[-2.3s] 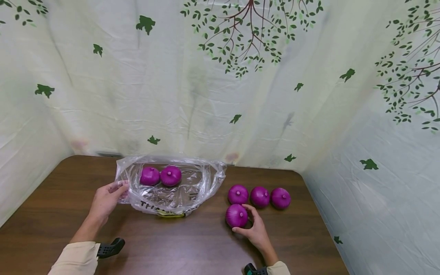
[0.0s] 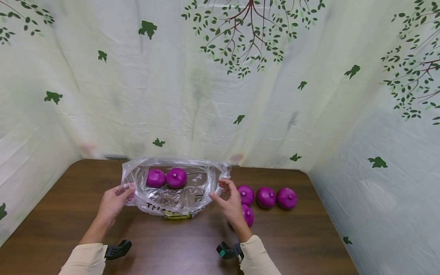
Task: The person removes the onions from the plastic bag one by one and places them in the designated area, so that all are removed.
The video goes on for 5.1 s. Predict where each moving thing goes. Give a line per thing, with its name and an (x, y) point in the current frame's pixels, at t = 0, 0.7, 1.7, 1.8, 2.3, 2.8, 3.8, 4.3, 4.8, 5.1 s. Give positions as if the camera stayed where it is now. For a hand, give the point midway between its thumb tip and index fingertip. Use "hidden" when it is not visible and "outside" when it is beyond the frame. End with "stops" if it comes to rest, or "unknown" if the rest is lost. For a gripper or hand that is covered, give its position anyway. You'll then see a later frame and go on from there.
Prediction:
right hand: (209, 187) (184, 184) (171, 177) (171, 176) (168, 176) (169, 177) (168, 180) stops

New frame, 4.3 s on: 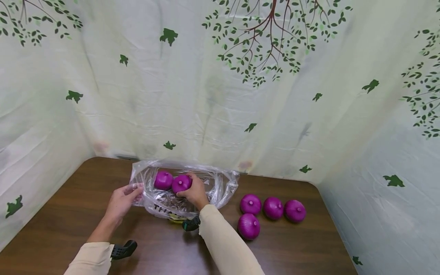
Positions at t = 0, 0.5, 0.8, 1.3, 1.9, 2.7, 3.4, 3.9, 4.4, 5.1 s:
purple onion: (181, 185) (181, 185) (182, 185) (187, 186) (197, 187) (215, 186) (229, 191) (241, 198) (252, 205) (268, 212)
right hand: (175, 184) (174, 185) (175, 185) (181, 186) (191, 187) (209, 185) (224, 190) (235, 197) (247, 203) (262, 211)

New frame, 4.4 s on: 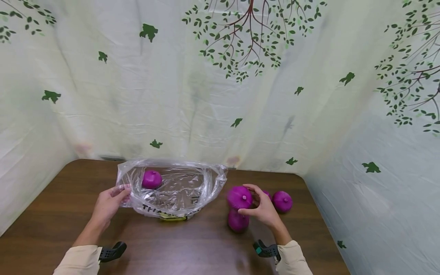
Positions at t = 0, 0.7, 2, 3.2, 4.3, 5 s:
purple onion: (240, 199) (255, 204) (262, 222) stops
right hand: (234, 197) (249, 204) (257, 220) (255, 219) (260, 213) (237, 196)

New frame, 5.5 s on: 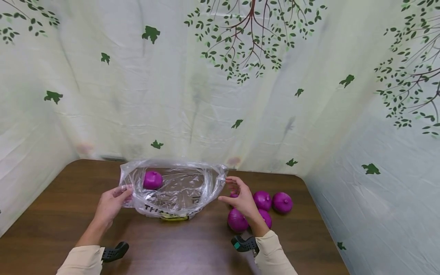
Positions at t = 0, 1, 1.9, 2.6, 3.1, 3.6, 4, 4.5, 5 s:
right hand: (217, 188) (191, 181) (172, 180) (162, 178) (157, 180) (152, 182) (149, 182) stops

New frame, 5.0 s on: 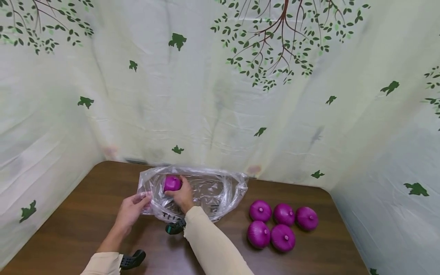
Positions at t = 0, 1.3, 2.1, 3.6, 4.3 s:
purple onion: (173, 185) (181, 189) (196, 191) (233, 194) (252, 198)
right hand: (167, 184) (175, 189) (189, 191) (227, 192) (246, 197)

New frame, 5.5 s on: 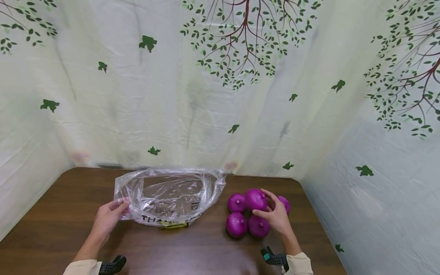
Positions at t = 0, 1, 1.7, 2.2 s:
purple onion: (256, 201) (283, 219) (283, 226) (282, 228)
right hand: (250, 200) (277, 218) (278, 225) (278, 228)

